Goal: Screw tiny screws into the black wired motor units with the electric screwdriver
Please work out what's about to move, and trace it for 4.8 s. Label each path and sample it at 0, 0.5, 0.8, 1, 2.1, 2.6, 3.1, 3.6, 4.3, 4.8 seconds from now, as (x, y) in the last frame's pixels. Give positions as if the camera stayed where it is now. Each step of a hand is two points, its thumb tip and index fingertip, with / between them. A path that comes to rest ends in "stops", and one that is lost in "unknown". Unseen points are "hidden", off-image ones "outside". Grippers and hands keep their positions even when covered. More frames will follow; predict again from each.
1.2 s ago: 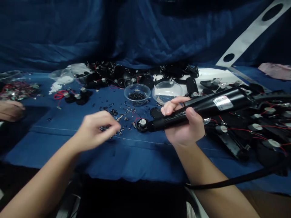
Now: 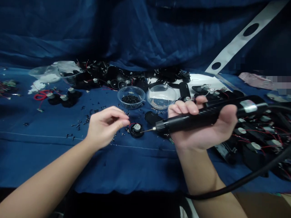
black electric screwdriver: (211, 117) (213, 127) (213, 126) (214, 126) (213, 124) (213, 124) (214, 124) (214, 125) (213, 120) (212, 120)
tiny screw: hidden (141, 134) (141, 134) (142, 134) (140, 133) (140, 133) (141, 133) (141, 134) (143, 130) (144, 129)
left hand: (129, 121)/(128, 121) (142, 135)/(138, 134) (144, 136)/(139, 131) (143, 135)/(140, 132) (140, 136)/(140, 134) (138, 134)/(141, 135) (139, 134)/(140, 135) (138, 134)/(141, 135) (127, 119)/(131, 119) (129, 128)/(128, 127)
right hand: (244, 106)/(203, 103) (279, 111)/(217, 111) (284, 114)/(212, 111) (267, 112)/(211, 112) (257, 109)/(207, 110) (243, 107)/(208, 110) (240, 109)/(208, 109) (250, 110)/(207, 110) (251, 106)/(206, 107) (252, 105)/(206, 107)

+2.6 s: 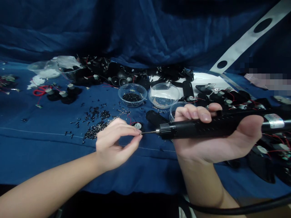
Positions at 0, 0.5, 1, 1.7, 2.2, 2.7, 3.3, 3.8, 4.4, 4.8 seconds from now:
black electric screwdriver: (224, 127) (224, 127) (225, 127) (222, 122) (220, 121) (222, 121) stops
tiny screw: (141, 133) (142, 133) (142, 134) (145, 129) stops
left hand: (139, 134)/(142, 135) (140, 134)/(142, 135) (139, 134)/(142, 136) (128, 118)/(131, 117) (129, 126)/(129, 126) (132, 117)/(128, 118) (130, 138)/(130, 134) (130, 139)/(136, 136) (131, 130)/(137, 133) (136, 132)/(138, 130)
right hand: (264, 109)/(217, 110) (259, 110)/(217, 110) (272, 112)/(218, 110) (270, 107)/(215, 107) (270, 106)/(214, 107) (266, 105)/(214, 106) (266, 104)/(212, 106) (256, 104)/(213, 105) stops

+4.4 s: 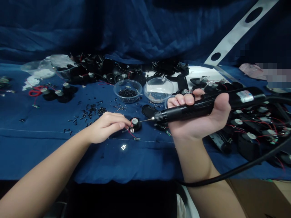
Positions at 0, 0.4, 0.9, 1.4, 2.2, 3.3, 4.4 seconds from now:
black electric screwdriver: (207, 107) (208, 106) (207, 106) (206, 106) (216, 105) (216, 105) (209, 105)
left hand: (126, 124)/(133, 126) (132, 126)/(134, 123) (126, 119)/(130, 121) (121, 134)/(125, 134) (141, 132)/(140, 130) (140, 124)/(141, 128) (134, 123)/(134, 123)
right hand: (235, 90)/(199, 94) (234, 90)/(200, 94) (234, 90)/(199, 94) (234, 89)/(198, 94) (251, 89)/(218, 92) (246, 89)/(215, 92) (235, 88)/(205, 93)

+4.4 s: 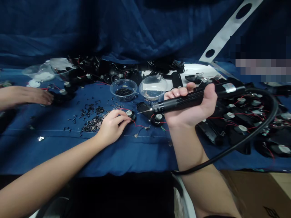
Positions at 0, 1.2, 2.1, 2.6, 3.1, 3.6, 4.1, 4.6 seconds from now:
black electric screwdriver: (196, 99) (187, 100) (184, 100) (184, 100) (174, 103) stops
left hand: (129, 119)/(130, 120) (130, 120)/(132, 121) (129, 121)/(134, 122) (131, 124)/(133, 122) (134, 122)/(130, 122) (135, 124)/(131, 122) (134, 122)/(131, 123) (136, 126)/(133, 122)
right hand: (216, 82)/(191, 87) (203, 83)/(181, 89) (200, 84)/(179, 90) (195, 85)/(176, 90) (162, 101)/(156, 98) (162, 100)/(155, 98) (162, 100)/(155, 98) (161, 102)/(154, 99)

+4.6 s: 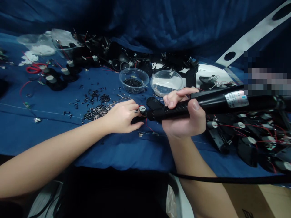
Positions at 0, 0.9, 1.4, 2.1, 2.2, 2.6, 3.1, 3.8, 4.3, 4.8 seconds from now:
black electric screwdriver: (208, 104) (202, 107) (165, 71) (170, 71) (169, 71) (189, 79) (186, 94) (167, 111) (176, 105) (174, 95)
round black wired motor unit: (142, 111) (143, 111) (140, 113) (140, 113) (141, 112) (141, 111) (131, 117) stops
left hand: (144, 121)/(140, 117) (140, 117)/(138, 117) (140, 115)/(137, 117) (139, 115)/(137, 117) (139, 116)/(138, 117) (139, 116)/(139, 116) (112, 94)/(113, 93) (149, 69)/(147, 62) (147, 68)/(145, 49) (99, 88)/(101, 87)
right hand: (191, 100)/(180, 95) (179, 105)/(172, 97) (136, 84)/(142, 80) (140, 81)/(146, 79) (141, 83)/(145, 83) (165, 92)/(161, 80) (159, 98)/(163, 89) (139, 118)/(140, 101) (148, 110)/(153, 91) (154, 95)/(161, 92)

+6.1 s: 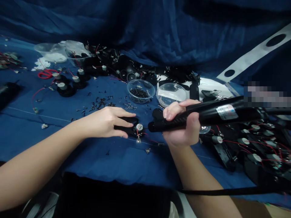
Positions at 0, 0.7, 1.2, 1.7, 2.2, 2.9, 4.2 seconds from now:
black electric screwdriver: (201, 115) (192, 113) (205, 115) (205, 116) (204, 115) (206, 117) (212, 123)
left hand: (127, 137)/(134, 129) (127, 115)/(132, 112) (114, 133)/(115, 135) (119, 133)/(115, 138) (121, 135)/(117, 141) (128, 130)/(128, 133) (127, 134)/(128, 137)
right hand: (191, 112)/(181, 107) (177, 113)/(170, 106) (226, 112)/(193, 96) (217, 109)/(188, 97) (212, 105)/(186, 97) (232, 109)/(186, 103) (227, 121)/(180, 108)

